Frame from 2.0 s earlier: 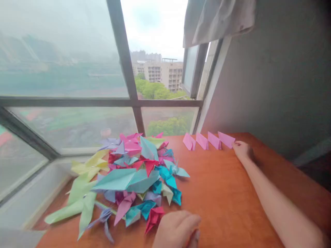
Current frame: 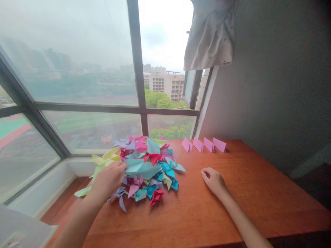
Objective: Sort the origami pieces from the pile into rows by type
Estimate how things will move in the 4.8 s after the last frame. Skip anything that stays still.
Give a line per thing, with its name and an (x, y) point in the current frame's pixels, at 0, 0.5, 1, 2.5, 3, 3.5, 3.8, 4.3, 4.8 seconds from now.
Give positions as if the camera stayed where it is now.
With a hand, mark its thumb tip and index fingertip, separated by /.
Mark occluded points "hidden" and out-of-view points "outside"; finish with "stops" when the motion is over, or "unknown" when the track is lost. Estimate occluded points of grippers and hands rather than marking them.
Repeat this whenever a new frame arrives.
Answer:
light blue paper airplane: (134, 166) (130, 152) (169, 168) (236, 145) (231, 144) stops
left hand: (123, 173)/(125, 174) (127, 158)/(128, 155) (163, 174)/(164, 173) (184, 195)/(191, 194) unknown
right hand: (204, 172)/(201, 174) (203, 172)/(201, 175) (204, 167)/(201, 168) (239, 153)/(240, 155) (234, 150)/(235, 151) unknown

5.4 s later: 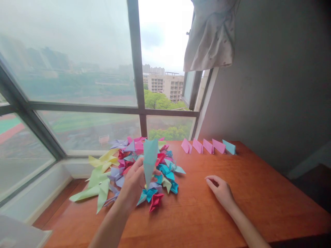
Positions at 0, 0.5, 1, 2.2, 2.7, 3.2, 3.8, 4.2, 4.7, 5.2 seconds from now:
light blue paper airplane: (150, 158) (189, 182) (192, 192) (245, 150) (240, 145) stops
left hand: (151, 165)/(155, 159) (183, 189)/(180, 185) (182, 195)/(183, 194) unknown
right hand: (207, 179)/(206, 180) (210, 179)/(205, 179) (205, 189)/(202, 192) (250, 157)/(250, 159) (246, 145)/(244, 150) unknown

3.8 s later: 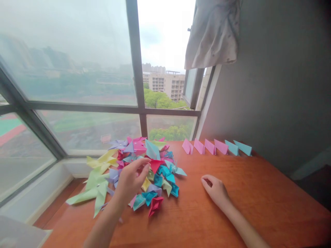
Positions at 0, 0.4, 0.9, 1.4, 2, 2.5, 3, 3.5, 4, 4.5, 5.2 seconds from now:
pink paper airplane: (139, 147) (139, 147) (142, 147) (144, 145) (181, 175) (197, 187) (199, 185) (193, 179) (200, 143) (194, 146) (193, 147)
left hand: (149, 166)/(151, 163) (134, 147)/(134, 142) (136, 150)/(138, 151) (141, 148)/(142, 147) (178, 166)/(184, 160) (184, 188)/(188, 176) (182, 186)/(182, 184) (175, 175)/(177, 171) (168, 175)/(172, 171) (168, 178)/(174, 174) (156, 166)/(159, 162)
right hand: (203, 179)/(201, 182) (203, 180)/(200, 182) (203, 180)/(200, 182) (203, 180)/(200, 182) (207, 175)/(201, 164) (213, 182)/(208, 182) (216, 187)/(212, 187) (212, 186)/(207, 186) (205, 151)/(205, 154) (197, 151)/(197, 153) (201, 166)/(200, 169)

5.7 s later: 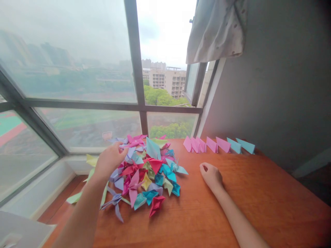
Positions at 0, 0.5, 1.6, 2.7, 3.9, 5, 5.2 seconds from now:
lavender paper airplane: (131, 152) (133, 148) (185, 167) (214, 142) (206, 144) stops
left hand: (127, 148)/(123, 145) (128, 150)/(130, 148) (179, 194)/(186, 175) (195, 217)/(209, 205) (195, 219)/(208, 213) (191, 215)/(203, 211) (191, 216)/(202, 214)
right hand: (202, 166)/(200, 169) (202, 166)/(200, 169) (189, 192)/(183, 182) (218, 150)/(218, 153) (213, 157)/(212, 159) (151, 153)/(156, 157) (151, 152)/(154, 154)

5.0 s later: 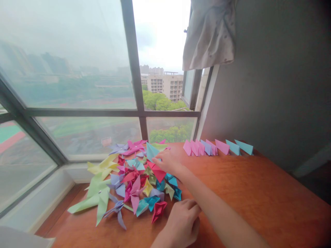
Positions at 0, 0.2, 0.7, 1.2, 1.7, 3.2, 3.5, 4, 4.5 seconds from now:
light blue paper airplane: (152, 152) (150, 152) (184, 160) (201, 184) (197, 184) (219, 145) stops
left hand: (194, 220)/(205, 215) (194, 221)/(204, 218) (191, 204)/(198, 198) (187, 183)/(186, 177) (184, 183)/(183, 182) (177, 179)/(178, 178) (176, 178)/(178, 177) (175, 176)/(177, 174) (161, 167)/(163, 166)
right hand: (152, 158)/(157, 162) (152, 157)/(155, 159) (194, 159)/(193, 155) (215, 184)/(212, 183) (211, 180)/(208, 180) (223, 151)/(223, 152) (223, 152)/(223, 152) (212, 165)/(211, 167) (199, 160)/(197, 161)

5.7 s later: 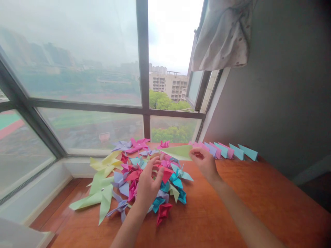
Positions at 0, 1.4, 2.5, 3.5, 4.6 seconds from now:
light green paper airplane: (179, 152) (223, 165) (234, 148) stops
left hand: (163, 168)/(161, 159) (176, 175)/(176, 173) (177, 178)/(178, 177) (176, 177)/(177, 176) (167, 183)/(169, 179)
right hand: (190, 153)/(190, 153) (232, 172)/(234, 176) (238, 154)/(238, 155) (235, 159)/(234, 159) (170, 172)/(167, 171)

